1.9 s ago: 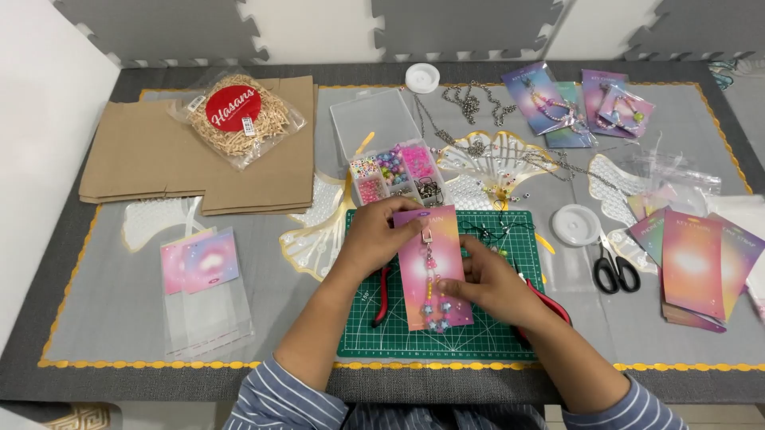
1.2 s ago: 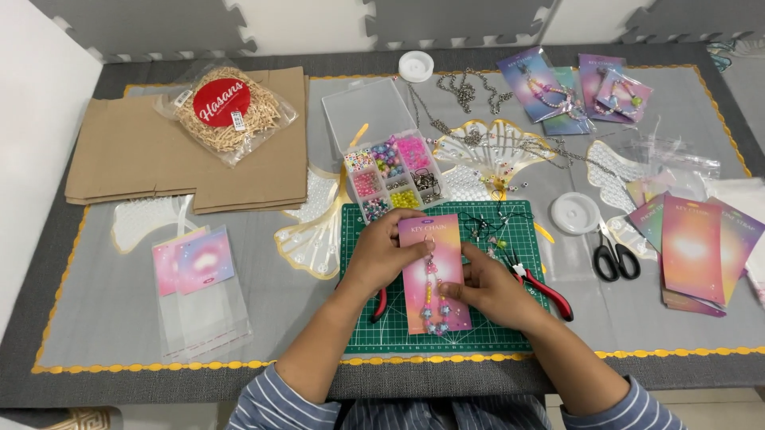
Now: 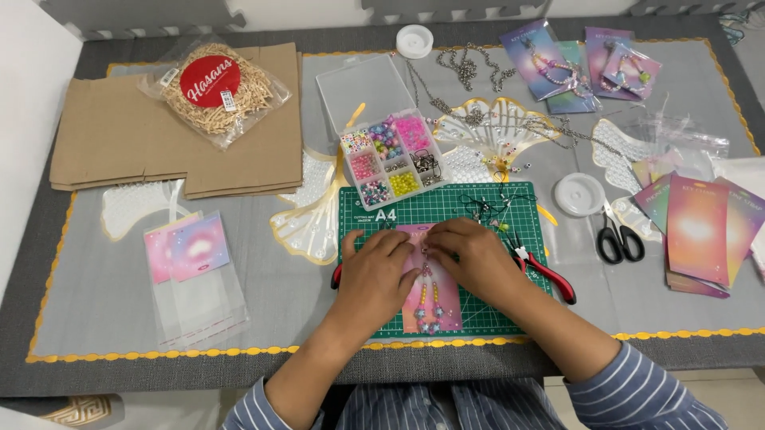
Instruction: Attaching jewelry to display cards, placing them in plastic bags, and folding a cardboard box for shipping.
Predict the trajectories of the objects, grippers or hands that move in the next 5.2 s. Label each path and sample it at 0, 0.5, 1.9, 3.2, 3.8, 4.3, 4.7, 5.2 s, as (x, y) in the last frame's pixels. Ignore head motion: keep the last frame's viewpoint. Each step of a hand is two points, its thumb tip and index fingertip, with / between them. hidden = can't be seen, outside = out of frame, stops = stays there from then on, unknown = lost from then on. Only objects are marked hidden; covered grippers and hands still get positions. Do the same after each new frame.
left hand: (415, 271)/(413, 249) (413, 269)/(417, 247) (420, 280)/(422, 252) (424, 330)/(417, 254) (515, 327)/(517, 284) (655, 341)/(669, 290) (690, 266)/(697, 222) (722, 294)/(740, 258)
right hand: (431, 249)/(425, 242) (427, 248)/(425, 242) (433, 275)/(432, 270) (472, 278)/(456, 278) (519, 294)/(508, 291) (729, 259)/(724, 245) (712, 161)/(708, 149) outside

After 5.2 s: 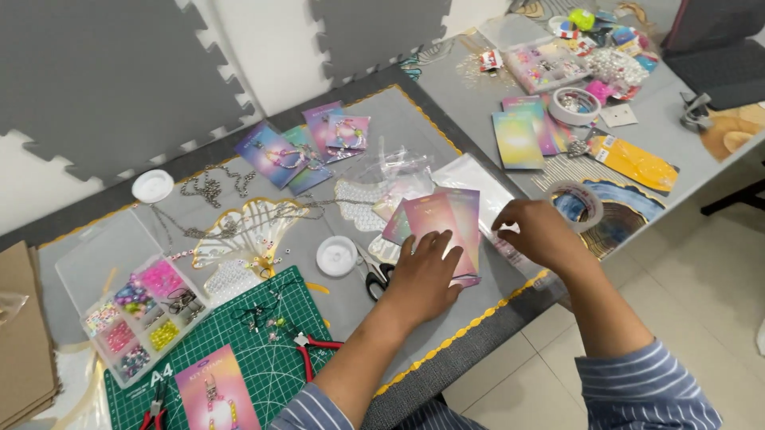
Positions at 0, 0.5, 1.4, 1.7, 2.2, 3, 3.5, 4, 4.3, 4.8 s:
clear plastic bag: (490, 201) (490, 201) (494, 206) (494, 205) (495, 206) (500, 211) (499, 211) (550, 238) (455, 285) (210, 426)
left hand: (458, 287)/(458, 250) (494, 278)/(499, 242) (478, 270)/(505, 239) (477, 271)/(505, 238) (478, 270)/(504, 234) (475, 276)/(506, 237) (476, 277)/(504, 236) (506, 282)/(516, 232) (446, 308)/(436, 300) outside
right hand: (503, 235)/(497, 230) (511, 251)/(508, 250) (523, 237)/(521, 237) (513, 240)/(514, 228) (521, 238)/(522, 238) (537, 256)/(543, 248) (516, 243)/(520, 243) (603, 212)/(601, 217) (505, 242)/(503, 248) (282, 362)/(273, 336)

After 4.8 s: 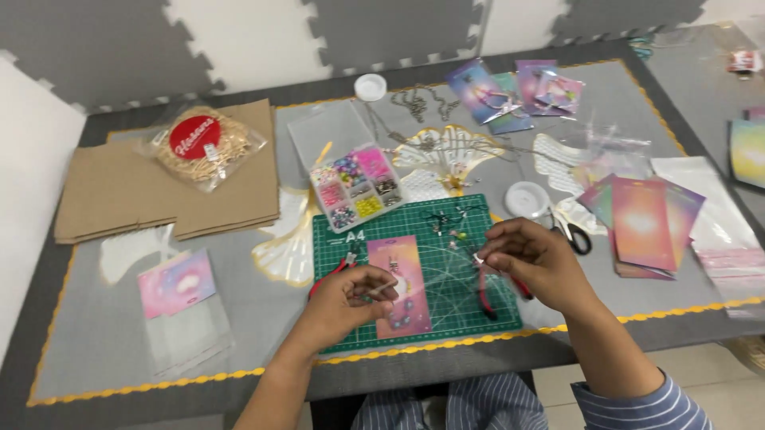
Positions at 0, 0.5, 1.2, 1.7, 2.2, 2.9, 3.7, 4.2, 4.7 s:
clear plastic bag: (433, 282) (397, 288) (398, 282) (399, 281) (394, 281) (394, 281) (394, 281) (394, 281) (386, 287)
red-handled round-nose pliers: (337, 271) (337, 271) (337, 271) (345, 275) (328, 279) (518, 247) (501, 242) stops
red and black cutting pliers: (493, 282) (493, 282) (493, 282) (493, 282) (484, 272) (538, 247) (548, 246) stops
left hand: (393, 311)/(392, 282) (347, 286)/(341, 264) (353, 287)/(346, 256) (343, 316)/(338, 260) (339, 323)/(322, 253) (535, 290)/(512, 228) (446, 283)/(438, 240) (347, 276)/(341, 274) (332, 277)/(329, 254)
right hand: (491, 260)/(488, 237) (445, 274)/(445, 263) (453, 269)/(450, 267) (457, 264)/(453, 264) (467, 312)/(485, 250) (529, 281)/(542, 236) (500, 282)/(494, 265) (432, 259)/(431, 252) (427, 265)/(422, 258)

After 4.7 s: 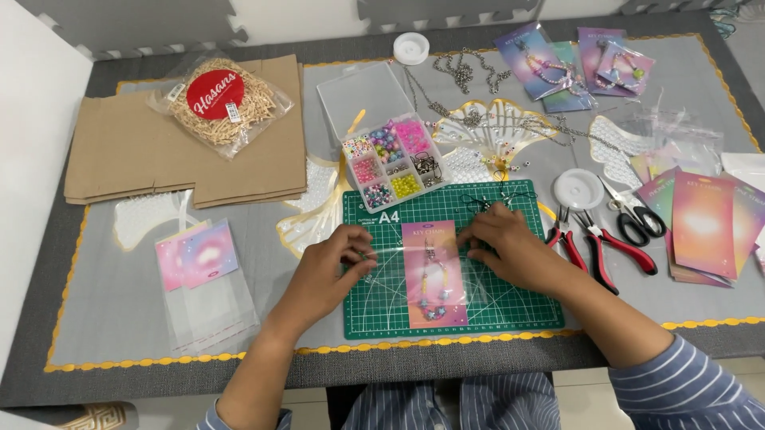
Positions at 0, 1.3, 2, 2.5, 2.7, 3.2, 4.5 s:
pink display card with beaded keychain: (434, 275) (434, 275) (434, 275) (434, 275) (431, 273) (447, 281) (512, 238)
clear plastic bag: (428, 277) (401, 275) (380, 292) (368, 291) (363, 294) (363, 293) (376, 274)
left hand: (373, 264)/(370, 239) (362, 287)/(339, 240) (390, 272)/(396, 219) (396, 253)/(396, 241) (385, 248)/(388, 242) (380, 253)/(386, 256) (426, 273)/(439, 248)
right hand: (471, 256)/(465, 248) (446, 261)/(439, 257) (426, 271)/(406, 257) (434, 222)/(423, 221) (432, 232)/(426, 218) (467, 242)/(454, 229) (552, 231)/(547, 215)

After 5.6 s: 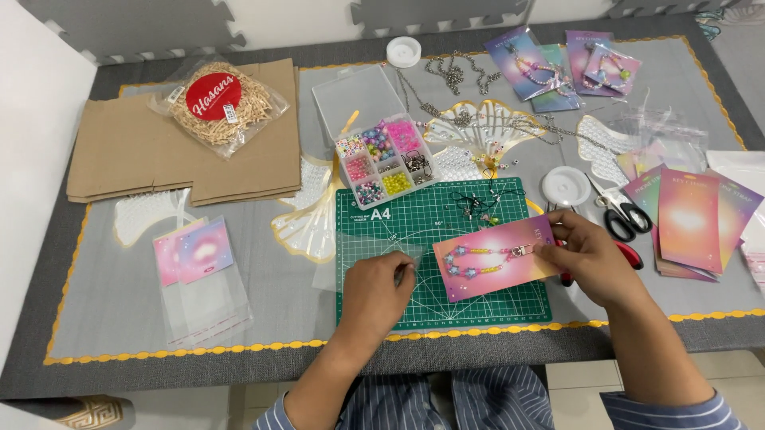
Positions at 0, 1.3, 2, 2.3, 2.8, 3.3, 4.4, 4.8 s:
pink display card with beaded keychain: (497, 258) (478, 273) (460, 270) (450, 271) (421, 276) (408, 277) (417, 267) (422, 266)
clear plastic bag: (362, 263) (364, 273) (366, 282) (373, 283) (404, 279) (408, 277) (423, 266) (428, 258)
left hand: (412, 268)/(417, 266) (423, 281)/(425, 255) (425, 281)/(434, 256) (439, 276)/(442, 250) (466, 283)/(464, 248) (476, 283)/(475, 244) (419, 243)/(420, 207) (422, 225)/(427, 205)
right hand: (537, 248)/(534, 228) (514, 265)/(504, 244) (501, 267)/(491, 242) (487, 271)/(480, 244) (474, 267)/(464, 244) (476, 278)/(470, 255) (473, 262)/(465, 234) (469, 219)/(464, 200)

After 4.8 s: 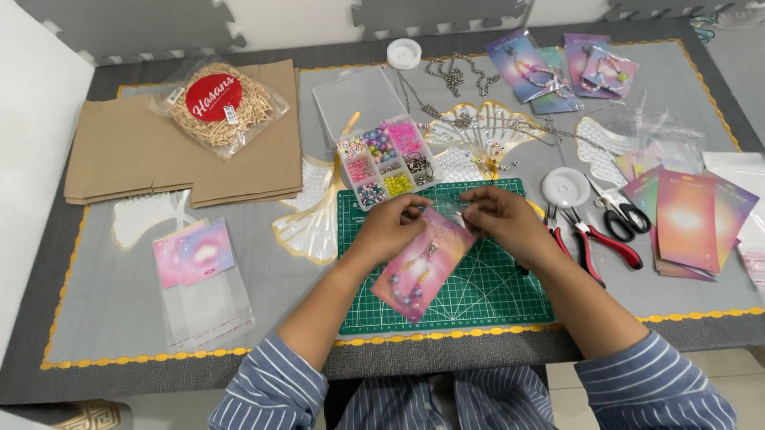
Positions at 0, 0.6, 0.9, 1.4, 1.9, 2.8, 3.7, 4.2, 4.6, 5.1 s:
pink display card with beaded keychain: (424, 264) (433, 279) stops
clear plastic bag: (429, 256) (432, 270) (430, 268) (431, 269) (431, 266) (429, 265) (427, 270) (428, 273) stops
left hand: (423, 223)/(428, 203) (400, 219)/(401, 197) (396, 217)/(397, 195) (398, 222)/(385, 191) (397, 219)/(384, 193) (394, 225)/(379, 191) (393, 228)/(386, 197) (395, 239)/(388, 209) (397, 241)/(390, 207) (391, 230)/(389, 204)
right hand: (470, 217)/(465, 198) (443, 215)/(444, 193) (441, 233)/(446, 196) (441, 235)/(445, 199) (445, 225)/(445, 200) (450, 224)/(451, 190) (429, 218)/(427, 212) (435, 235)/(439, 241) (409, 235)/(407, 228) (404, 238)/(406, 235)

